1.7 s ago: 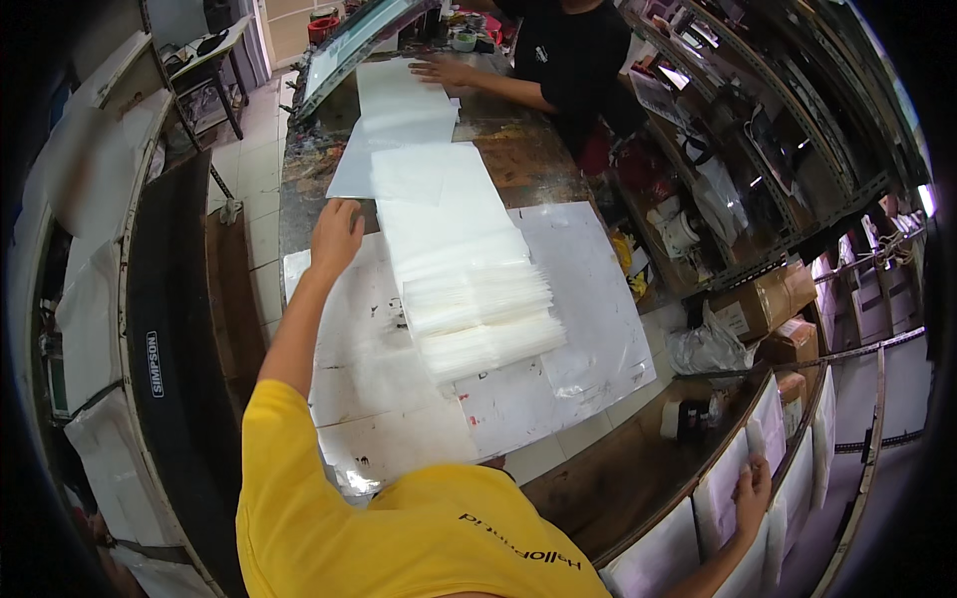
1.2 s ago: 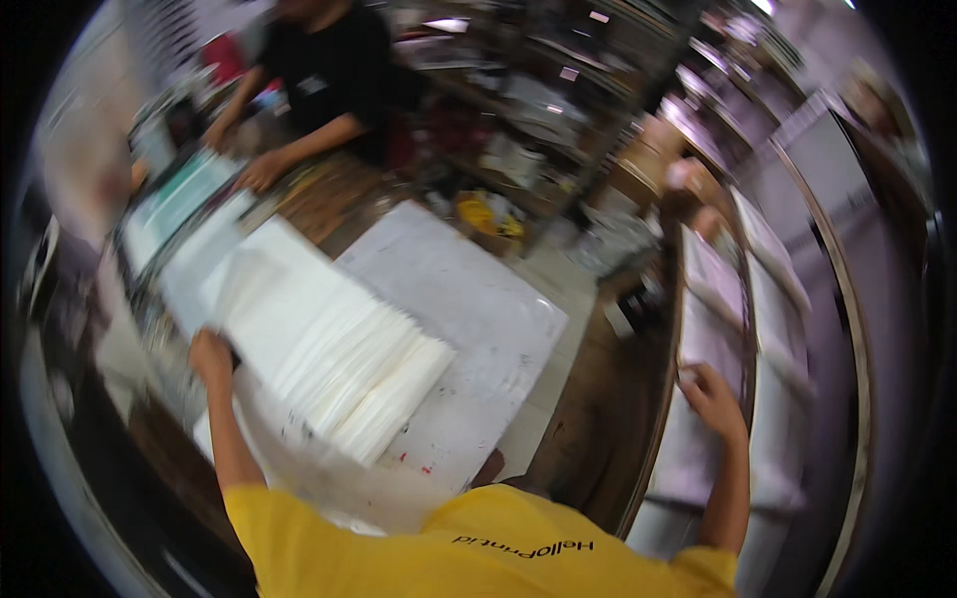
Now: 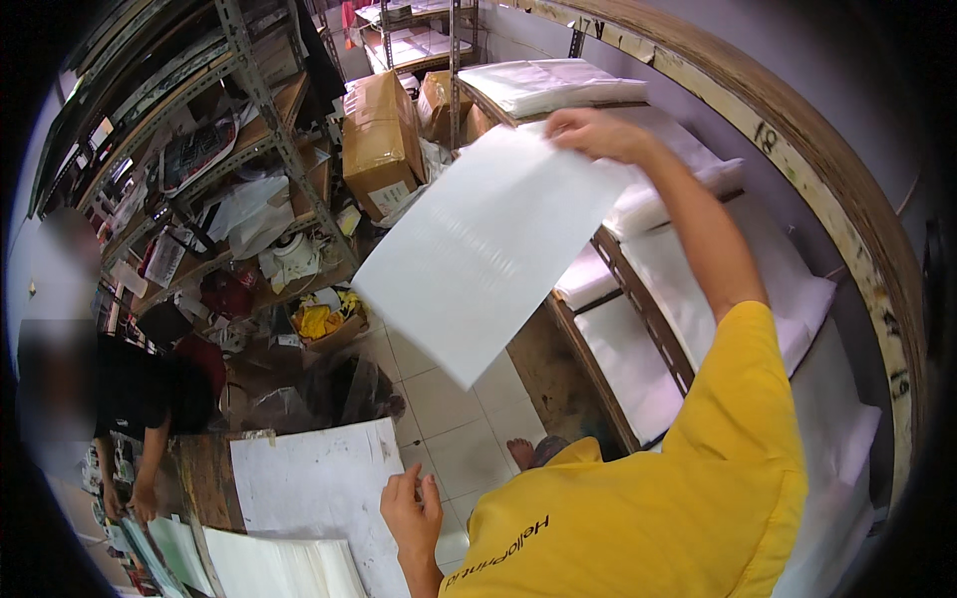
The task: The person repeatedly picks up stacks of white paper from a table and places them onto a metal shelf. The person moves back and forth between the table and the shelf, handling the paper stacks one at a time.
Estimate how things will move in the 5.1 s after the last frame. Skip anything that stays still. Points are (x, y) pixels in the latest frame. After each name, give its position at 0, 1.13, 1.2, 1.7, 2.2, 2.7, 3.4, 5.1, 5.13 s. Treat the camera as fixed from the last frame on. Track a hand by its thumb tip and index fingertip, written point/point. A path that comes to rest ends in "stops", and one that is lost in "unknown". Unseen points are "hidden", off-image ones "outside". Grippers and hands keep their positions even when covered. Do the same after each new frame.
translucent white printed sheet: (486, 247) (631, 182) (621, 175) (618, 172) (614, 169) (606, 163) (606, 163) hidden hidden
translucent white printed sheet: (171, 582) (171, 582) (171, 582) (171, 582) (241, 576) (215, 529) (360, 349) (558, 221) (558, 221)
left hand: (429, 479)/(421, 469) (437, 442)/(431, 434) (435, 448)/(428, 441) (296, 549)/(288, 547) outside (258, 531)/(262, 535) (409, 426)/(394, 404) (351, 495)/(343, 488) (339, 502)/(331, 496)
right hand: (556, 147)/(547, 143) (725, 165)/(726, 167) (720, 157)/(720, 159) (615, 89)/(616, 90) (412, 179)/(407, 172) (283, 453)/(273, 428) (401, 283)/(393, 274) (678, 140)/(680, 138) (663, 136)/(663, 133)

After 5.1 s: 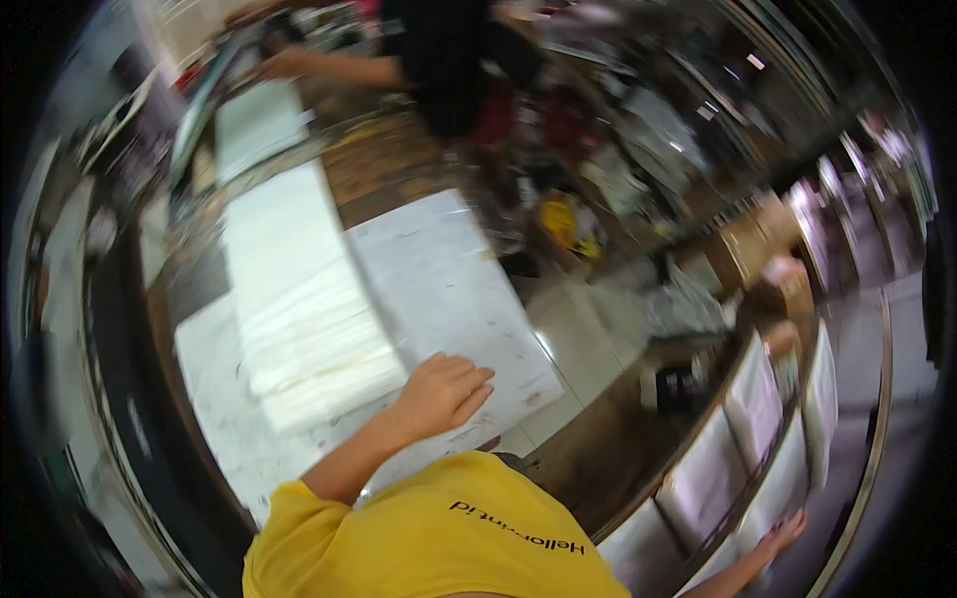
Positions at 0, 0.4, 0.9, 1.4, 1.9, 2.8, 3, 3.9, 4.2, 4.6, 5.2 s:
translucent white printed sheet: (259, 127) (259, 127) (259, 127) (259, 127) (259, 127) (259, 127) (259, 127) (290, 219) (293, 225) (303, 209) (478, 315)
left hand: (483, 384)/(485, 372) (264, 308)/(256, 298) (251, 368)/(236, 360) (254, 359)/(240, 352) (253, 360)/(239, 352) (250, 361)/(239, 353) (239, 358)/(239, 353) (245, 297)/(241, 277) (239, 316)/(244, 298) (244, 283)/(246, 276) (489, 422)/(487, 407)
right hand: (800, 507)/(801, 504) (746, 359)/(745, 352) (572, 357)/(577, 350) (564, 346)/(561, 349) (562, 352)/(558, 355) (559, 356)/(554, 359) (557, 356)/(553, 358) (557, 357)/(555, 360) (557, 358)/(555, 362) (557, 358)/(559, 356) (501, 406)/(499, 386)

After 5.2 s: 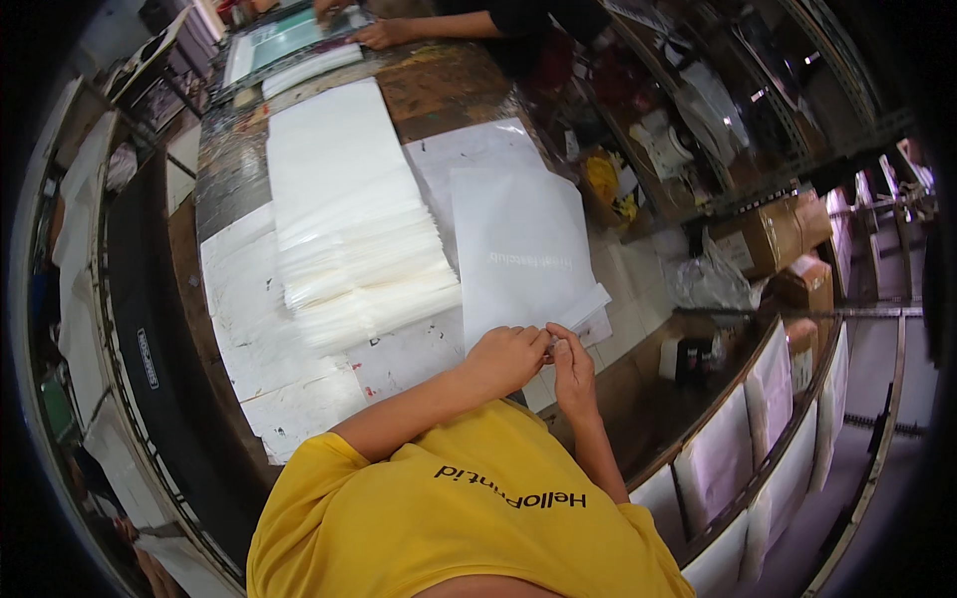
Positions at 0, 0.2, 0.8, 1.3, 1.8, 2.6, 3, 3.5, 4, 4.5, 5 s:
translucent white printed sheet: (523, 257) (542, 275) (583, 299) (624, 344) (605, 403) (595, 407) (592, 391) (666, 310) (756, 302) (854, 381) (839, 402)
translucent white printed sheet: (306, 45) (306, 45) (306, 45) (306, 45) (306, 45) (297, 134) (290, 138) (422, 105) (601, 189) (608, 276) (627, 302)
left hand: (539, 362)/(539, 345) (527, 382)/(528, 364) (480, 368)/(482, 357) (491, 369)/(492, 355) (465, 306)/(468, 291) (290, 193)/(288, 180) (274, 177)/(272, 171) (465, 122)/(463, 105) (679, 216)/(672, 207) (668, 285)/(658, 280) (690, 304)/(683, 297)
right hand: (553, 346)/(553, 326) (578, 361)/(579, 350) (626, 376)/(627, 367) (627, 415)/(629, 409) (618, 418)/(621, 415) (617, 410)/(617, 408) (600, 405)/(612, 396) (711, 305)/(721, 298) (822, 298)/(823, 292) (858, 420)/(856, 420) (833, 475)/(829, 476)

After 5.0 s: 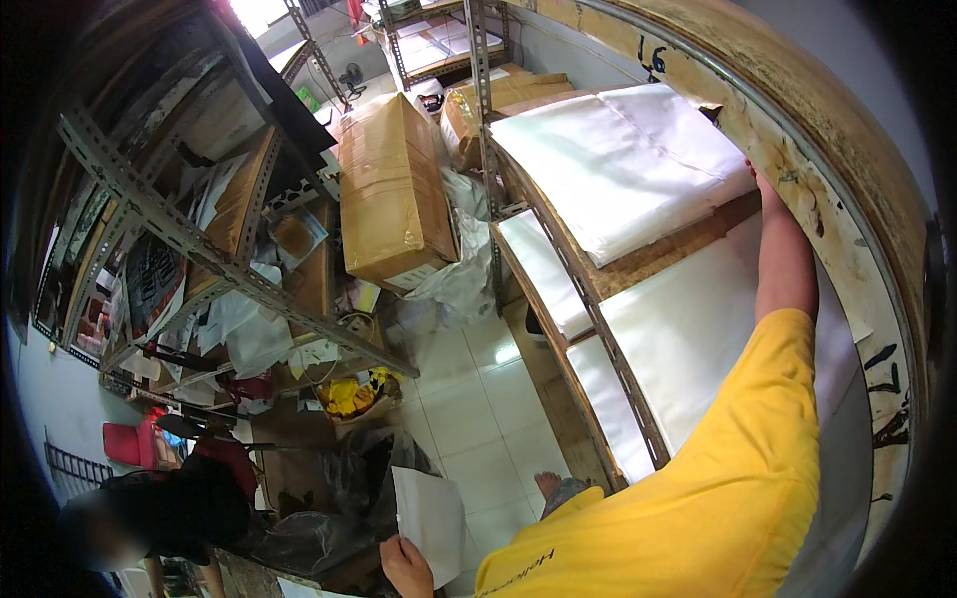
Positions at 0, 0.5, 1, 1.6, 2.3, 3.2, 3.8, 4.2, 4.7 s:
translucent white printed sheet: (429, 520) (426, 516) (376, 523) (372, 512) (422, 493) (389, 391) (591, 139) (615, 161) (543, 188)
translucent white printed sheet: outside outside outside outside outside outside (340, 545) (362, 489) (382, 491)
left hand: (404, 542)/(401, 538) (419, 537)/(418, 537) (405, 531)/(403, 531) outside outside outside (323, 538)/(310, 522) (343, 510)/(334, 492) (378, 509)/(366, 494)
right hand: (747, 120)/(746, 124) (726, 109)/(729, 110) (393, 511)/(366, 492) (371, 481)/(377, 474) (422, 457)/(423, 456) (409, 317)/(398, 307) (668, 146)/(671, 143) (669, 177)/(675, 179) (527, 205)/(528, 202)

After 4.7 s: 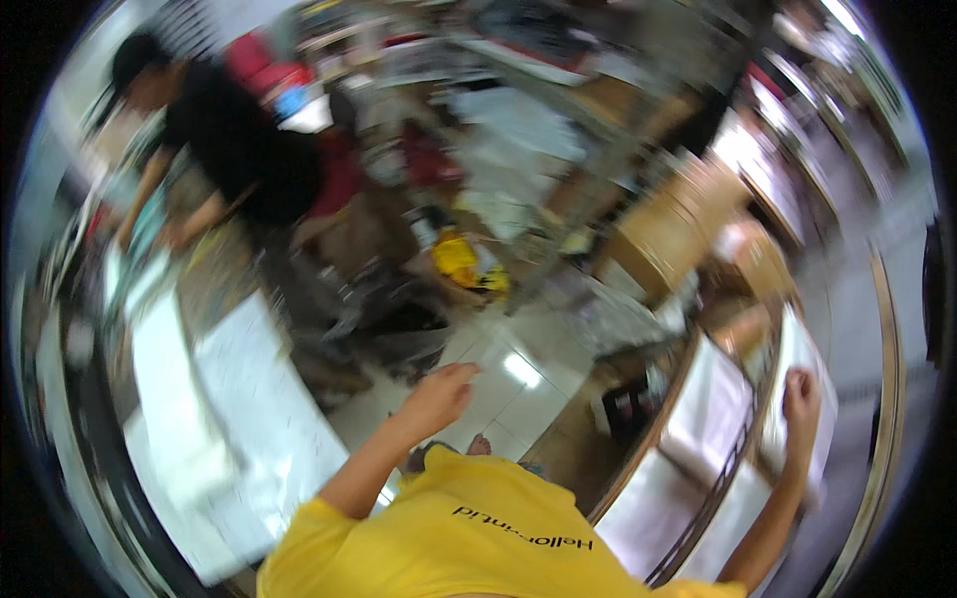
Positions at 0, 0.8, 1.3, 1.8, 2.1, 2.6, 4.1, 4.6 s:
translucent white printed sheet: (450, 369) (461, 398) (468, 415) (474, 429) (477, 437) (490, 443) (719, 419) (710, 426)
translucent white printed sheet: (109, 301) (109, 301) (109, 301) (109, 301) (144, 350) (151, 344) (526, 388) (528, 396)
left hand: (466, 391)/(475, 371) (380, 432)/(373, 416) (212, 425)/(206, 419) (167, 405)/(151, 385) (168, 396)/(166, 388) (188, 361)/(190, 357) (455, 412)/(460, 406) (456, 421)/(464, 413)
right hand: (788, 377)/(785, 374) (482, 384)/(487, 388) (488, 405)/(491, 403) (505, 420)/(507, 419) (516, 430)/(517, 429) (518, 429)/(520, 420) (752, 494)/(747, 498) (747, 511)/(741, 517)

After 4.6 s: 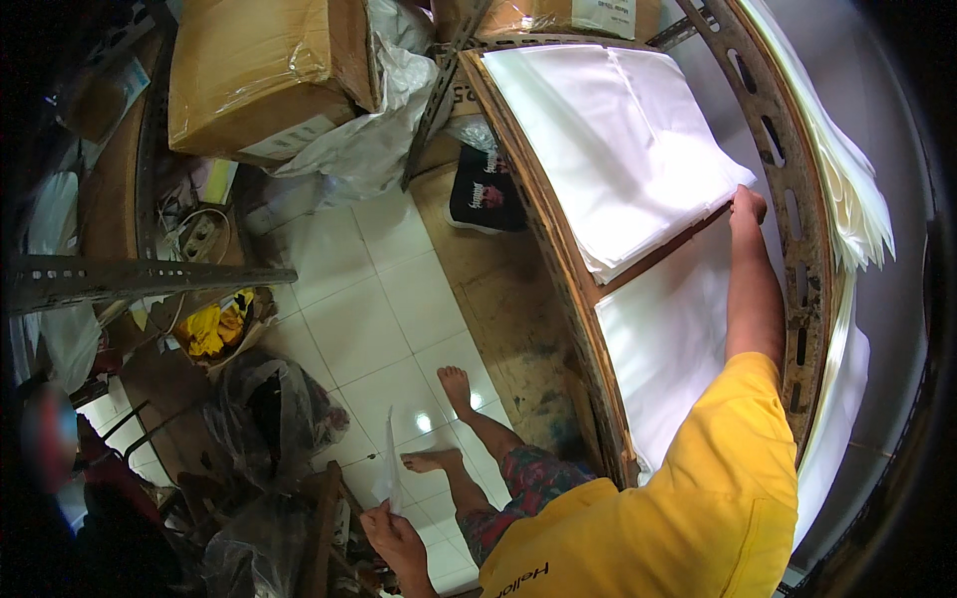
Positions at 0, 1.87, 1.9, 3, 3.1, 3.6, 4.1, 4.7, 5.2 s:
translucent white printed sheet: (389, 466) (398, 532) (408, 535) (578, 115) (579, 119) (584, 137) (653, 220) hidden hidden
translucent white printed sheet: hidden outside outside (242, 564) (258, 562) (327, 521) (369, 508) (437, 585) (436, 469)
left hand: (393, 522)/(386, 506) outside outside outside outside (329, 595)/(318, 585) (397, 553)/(393, 548) outside outside
right hand: (739, 186)/(737, 196) (405, 468)/(386, 458) (412, 471)/(392, 459) (650, 174)/(641, 182) (645, 180)/(635, 187) (624, 197)/(625, 200) (474, 421)/(459, 400) (417, 505)/(415, 495) (424, 441)/(417, 433)

